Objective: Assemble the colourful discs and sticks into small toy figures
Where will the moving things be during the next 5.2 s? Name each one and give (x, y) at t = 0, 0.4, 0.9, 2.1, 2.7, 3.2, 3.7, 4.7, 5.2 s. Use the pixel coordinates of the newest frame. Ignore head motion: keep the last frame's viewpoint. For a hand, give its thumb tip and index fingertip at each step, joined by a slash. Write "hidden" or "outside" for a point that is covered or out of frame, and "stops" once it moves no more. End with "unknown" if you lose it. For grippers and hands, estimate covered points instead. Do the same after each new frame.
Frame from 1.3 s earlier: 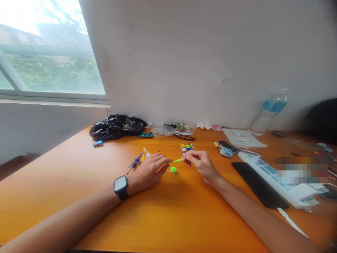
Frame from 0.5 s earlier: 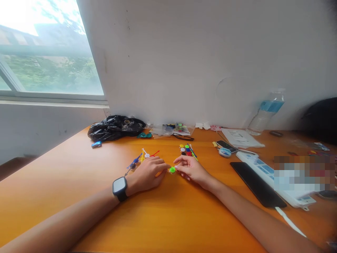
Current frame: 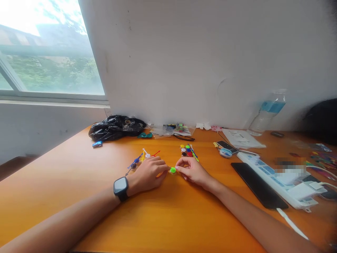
yellow arrow spinner: (143, 159) (143, 159) (143, 159) hidden hidden (143, 159) (148, 167) (160, 162) (162, 174)
red arrow spinner: (153, 156) (153, 156) (153, 156) (153, 156) (153, 156) (153, 156) (159, 160) (166, 159) (169, 163)
blue arrow spinner: (136, 161) (136, 161) (136, 161) (136, 161) hidden hidden hidden (155, 164) (158, 169)
white arrow spinner: (147, 155) (147, 155) (147, 155) (147, 155) (147, 155) (148, 156) (154, 160) (163, 158) (164, 167)
black arrow spinner: (133, 166) (133, 166) (133, 166) (133, 166) (133, 167) (133, 167) (138, 174) (146, 176) (151, 176)
left hand: (166, 170)/(169, 173) (165, 172)/(170, 175) (167, 173)/(169, 176) (163, 166)/(170, 162) (150, 144)/(152, 145) (149, 143)/(150, 148) (155, 148)/(154, 146) (166, 165)/(167, 160) (163, 156)/(167, 155)
right hand: (174, 168)/(177, 168) (172, 169)/(178, 170) (174, 169)/(176, 171) (185, 149)/(185, 162) (186, 148)/(187, 161) (179, 157)/(182, 163) (179, 158)/(181, 161) (174, 173)/(170, 170) (172, 179)/(166, 163)

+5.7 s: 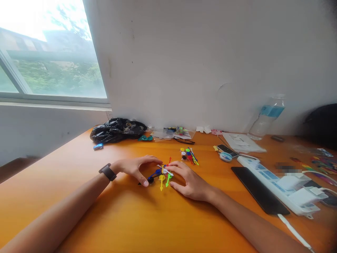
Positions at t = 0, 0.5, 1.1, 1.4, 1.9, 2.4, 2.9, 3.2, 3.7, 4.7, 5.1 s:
yellow arrow spinner: (162, 178) (162, 180) (166, 183) (166, 182) (166, 182) (166, 182) (166, 182) (166, 182) (167, 185) (164, 186) (167, 182)
left hand: (149, 187)/(164, 164) (161, 185)/(163, 170) (166, 182)/(164, 172) (163, 174)/(160, 169) (163, 174)/(165, 167) (161, 179)/(165, 167) (148, 184)/(151, 171) (147, 182)/(149, 177) (150, 182)/(149, 178) (152, 180)/(149, 178) (153, 182)/(152, 179)
right hand: (173, 184)/(164, 170) (172, 181)/(165, 169) (171, 188)/(165, 170) (176, 179)/(166, 167) (175, 177)/(168, 168) (174, 179)/(168, 170) (172, 188)/(172, 184) (169, 196)/(177, 190) (166, 206)/(178, 197) (166, 203)/(174, 204) (167, 197)/(174, 199)

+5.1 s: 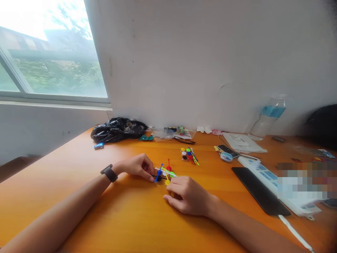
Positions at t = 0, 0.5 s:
left hand: (154, 182)/(153, 179) (163, 168)/(162, 169)

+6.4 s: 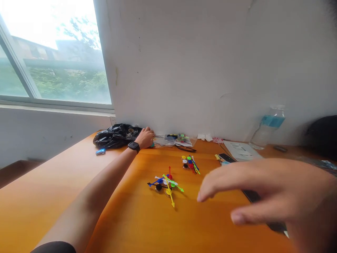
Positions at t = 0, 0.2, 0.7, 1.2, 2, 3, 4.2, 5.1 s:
yellow arrow spinner: (168, 191) (168, 191) (168, 191) (168, 191) (168, 191) (168, 191) (169, 191) (174, 138)
clear plastic bag: (159, 140) (159, 130) (174, 138) (175, 132) (168, 140) (165, 140) (160, 152) (160, 152)
left hand: (154, 139)/(155, 140) (157, 133)/(155, 131) (168, 143)/(170, 134) (164, 133)/(163, 136) (163, 142)/(175, 140) (166, 153)/(173, 136) (163, 160)/(161, 146) (164, 161)/(163, 145)

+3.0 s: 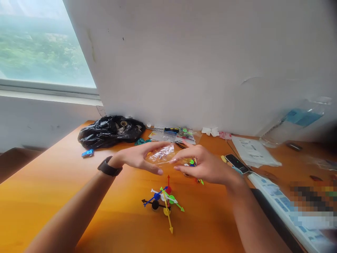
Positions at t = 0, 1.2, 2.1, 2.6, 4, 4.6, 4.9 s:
yellow arrow spinner: (167, 212) (166, 211) (174, 156) (157, 162) (155, 163) hidden hidden
clear plastic bag: (162, 155) (157, 161) (157, 163) (154, 160) (159, 157) stops
left hand: (162, 174)/(174, 145) (160, 171)/(158, 152) (161, 175)/(160, 152) (158, 168)/(155, 148) (159, 167)/(157, 150) (157, 164)/(155, 149) (157, 164)/(156, 149)
right hand: (175, 167)/(171, 166) (160, 201)/(166, 197) (183, 143)/(183, 147) (164, 152)/(162, 154) (173, 152)/(169, 147) (168, 190)/(167, 185) (167, 191)/(168, 186)

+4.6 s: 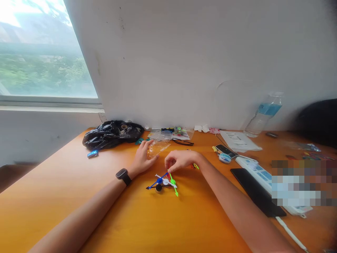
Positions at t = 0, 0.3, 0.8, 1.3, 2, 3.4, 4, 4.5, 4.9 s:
green arrow stick: (173, 182) (173, 182) (179, 162) (166, 143) (153, 156) (152, 150) (155, 153) (157, 154) (158, 153)
green disc: (173, 183) (173, 182) (179, 162) (166, 143) (153, 156) (152, 151) (155, 154) (157, 154) (158, 153)
red arrow spinner: (169, 177) (169, 177) (169, 177) (169, 177) (169, 177) (171, 168) (162, 131) (159, 154) (162, 150)
left hand: (158, 155)/(155, 142) (158, 155)/(156, 142) (159, 156)/(158, 142) (160, 157)/(158, 141) (162, 160)/(155, 138) (160, 155)/(158, 148) (164, 160)/(162, 152) (165, 161)/(164, 155) (164, 160)/(163, 150)
right hand: (170, 174)/(168, 172) (168, 174)/(169, 171) (180, 153)/(178, 152) (168, 134)/(170, 137) (170, 144)/(161, 147) (166, 160)/(164, 159) (170, 128)/(170, 128) (161, 143)/(157, 144) (163, 145)/(163, 148)

